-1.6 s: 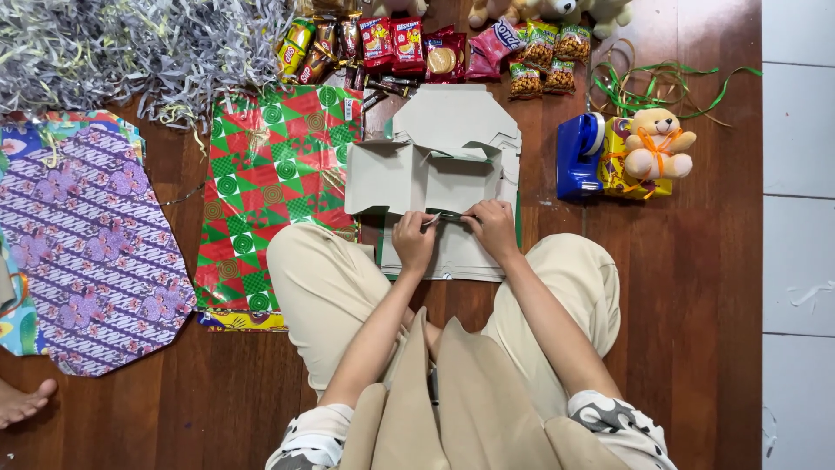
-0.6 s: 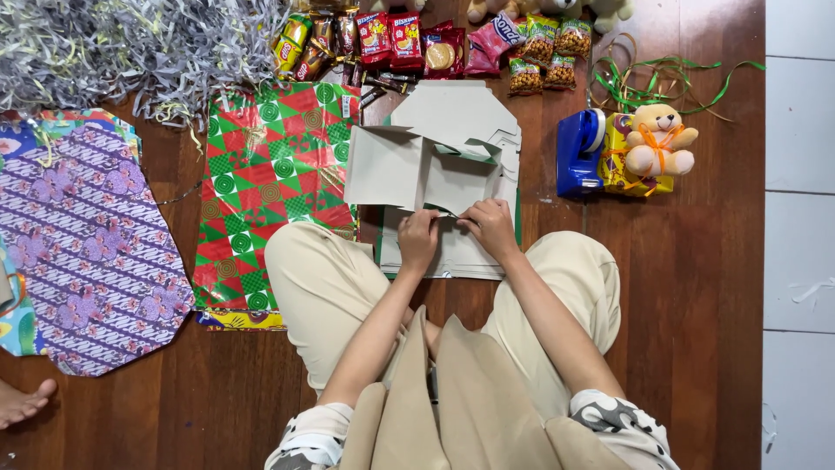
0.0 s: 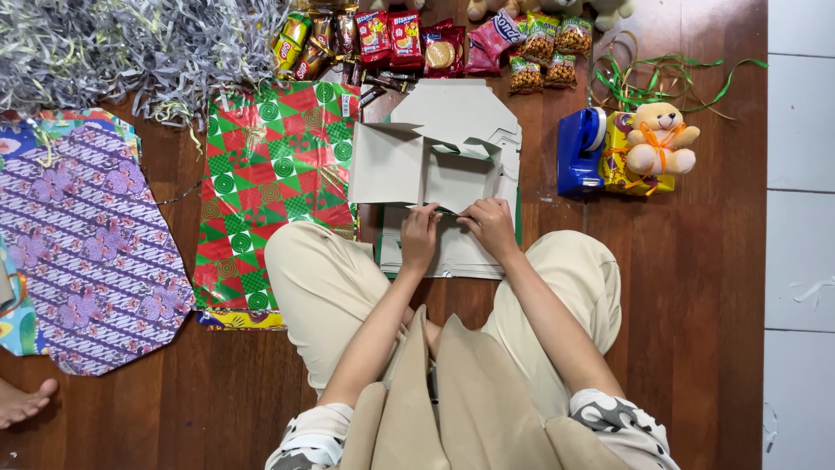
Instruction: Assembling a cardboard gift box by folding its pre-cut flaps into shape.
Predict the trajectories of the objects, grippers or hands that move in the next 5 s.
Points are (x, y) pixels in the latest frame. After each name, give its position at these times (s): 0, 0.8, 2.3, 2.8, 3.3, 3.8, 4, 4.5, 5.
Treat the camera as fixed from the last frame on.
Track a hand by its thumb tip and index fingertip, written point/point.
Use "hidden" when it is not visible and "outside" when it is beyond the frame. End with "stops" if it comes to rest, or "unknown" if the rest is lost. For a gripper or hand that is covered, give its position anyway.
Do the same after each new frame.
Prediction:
cardboard gift box: (438, 172) (441, 162) (503, 149) (453, 160) (457, 159) (484, 163) (477, 165) stops
left hand: (438, 213)/(440, 206) (441, 211)/(431, 205) (447, 214)/(438, 189) (447, 218)/(455, 214) (443, 218)/(453, 215) (454, 221)/(454, 219) (448, 215)/(446, 215) (442, 211)/(438, 187) (448, 205)/(447, 206)
right hand: (457, 218)/(462, 216) (466, 202)/(468, 203) (498, 200)/(498, 179) (470, 216)/(461, 200) (470, 199)/(472, 202) (489, 206)/(481, 205) (478, 209)/(478, 208) (475, 207)/(475, 206) (469, 208)/(474, 208)

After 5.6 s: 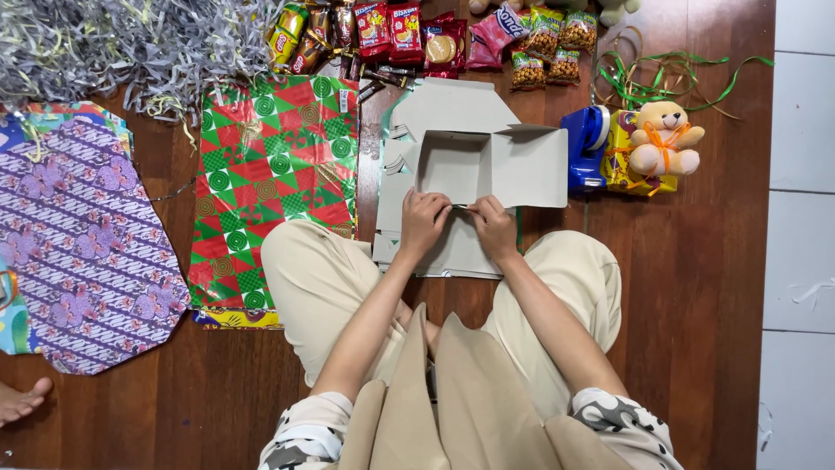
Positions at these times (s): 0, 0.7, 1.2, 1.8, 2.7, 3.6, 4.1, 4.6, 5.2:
left hand: (451, 206)/(450, 205) (453, 209)/(451, 210) (452, 206)/(449, 207) (453, 209)/(454, 209) (436, 212)/(449, 215) (439, 202)/(436, 204) (438, 201)/(435, 201) (447, 206)/(447, 202) (448, 211)/(457, 187)

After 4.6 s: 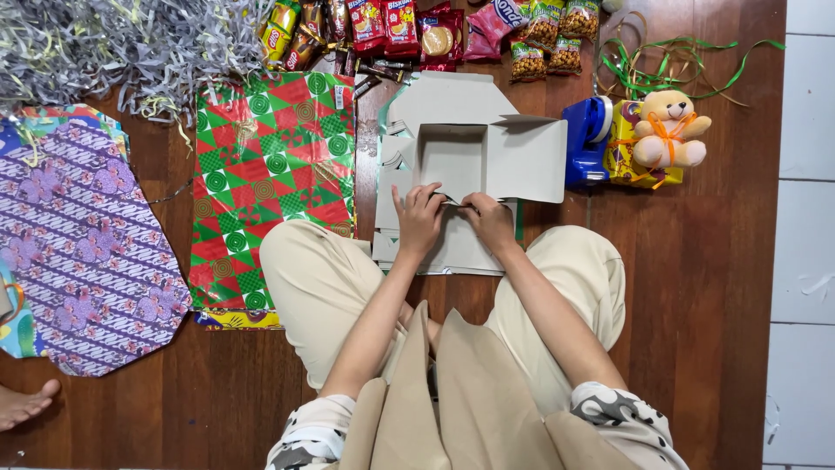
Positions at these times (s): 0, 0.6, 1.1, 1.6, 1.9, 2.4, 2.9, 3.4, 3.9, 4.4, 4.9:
cardboard gift box: (478, 161) (474, 148) (469, 171) (466, 177) (460, 175) (463, 185) (468, 187) (466, 186) (466, 183) (458, 184) (456, 188)
left hand: (446, 203)/(445, 199) (447, 209)/(455, 184) (434, 196)/(437, 172) (427, 212)/(435, 167) (420, 201)/(421, 157) (427, 198)/(417, 163) (431, 209)/(424, 165) (422, 202)/(423, 165) (428, 197)/(413, 171) (419, 205)/(418, 159) (418, 202)/(411, 163)
right hand: (460, 209)/(461, 205) (461, 200)/(464, 201) (466, 202)/(488, 212) (492, 189)/(483, 185) (486, 185)/(481, 182) (491, 183)/(502, 187) (499, 190)/(505, 194) (489, 205)/(505, 202) (496, 184)/(513, 182) (499, 182)/(502, 154) (500, 182)/(501, 165)

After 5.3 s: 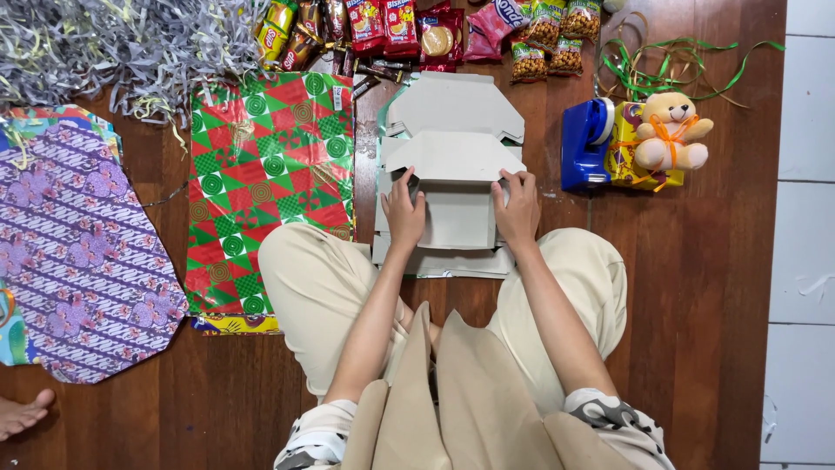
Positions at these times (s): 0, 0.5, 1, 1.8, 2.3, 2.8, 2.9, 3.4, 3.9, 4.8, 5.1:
left hand: (421, 194)/(413, 166) (419, 193)/(414, 171) (419, 191)/(419, 171) (423, 189)/(423, 182) (428, 192)/(431, 184) (429, 193)/(433, 189) (429, 194)/(433, 189) (432, 192)/(434, 188) (432, 192)/(433, 190) (424, 224)/(418, 212) (427, 209)/(419, 198)
right hand: (495, 184)/(502, 174) (495, 187)/(504, 170) (495, 186)/(495, 173) (491, 189)/(494, 184) (487, 191)/(487, 187) (483, 193)/(484, 190) (484, 193)/(485, 188) (455, 196)/(458, 185) (455, 192)/(458, 189) (482, 235)/(480, 219) (485, 231)/(495, 198)

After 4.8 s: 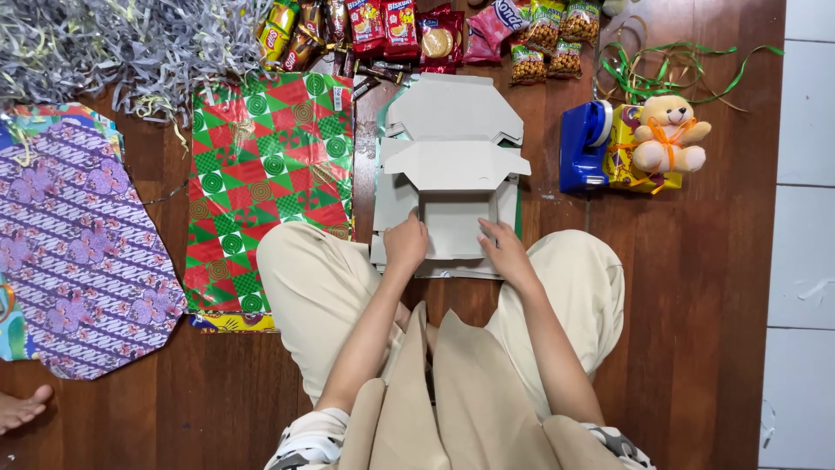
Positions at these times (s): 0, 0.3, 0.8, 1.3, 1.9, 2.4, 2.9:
cardboard gift box: (457, 202) (457, 189) (456, 165) stops
left hand: (422, 224)/(416, 212) (425, 209)/(417, 198) (420, 205)/(416, 180) stops
right hand: (479, 235)/(478, 219) (482, 231)/(492, 199) (477, 214)/(493, 181) (477, 205)/(489, 171) (512, 195)/(516, 175) (487, 229)/(496, 188) (487, 227)/(496, 188)

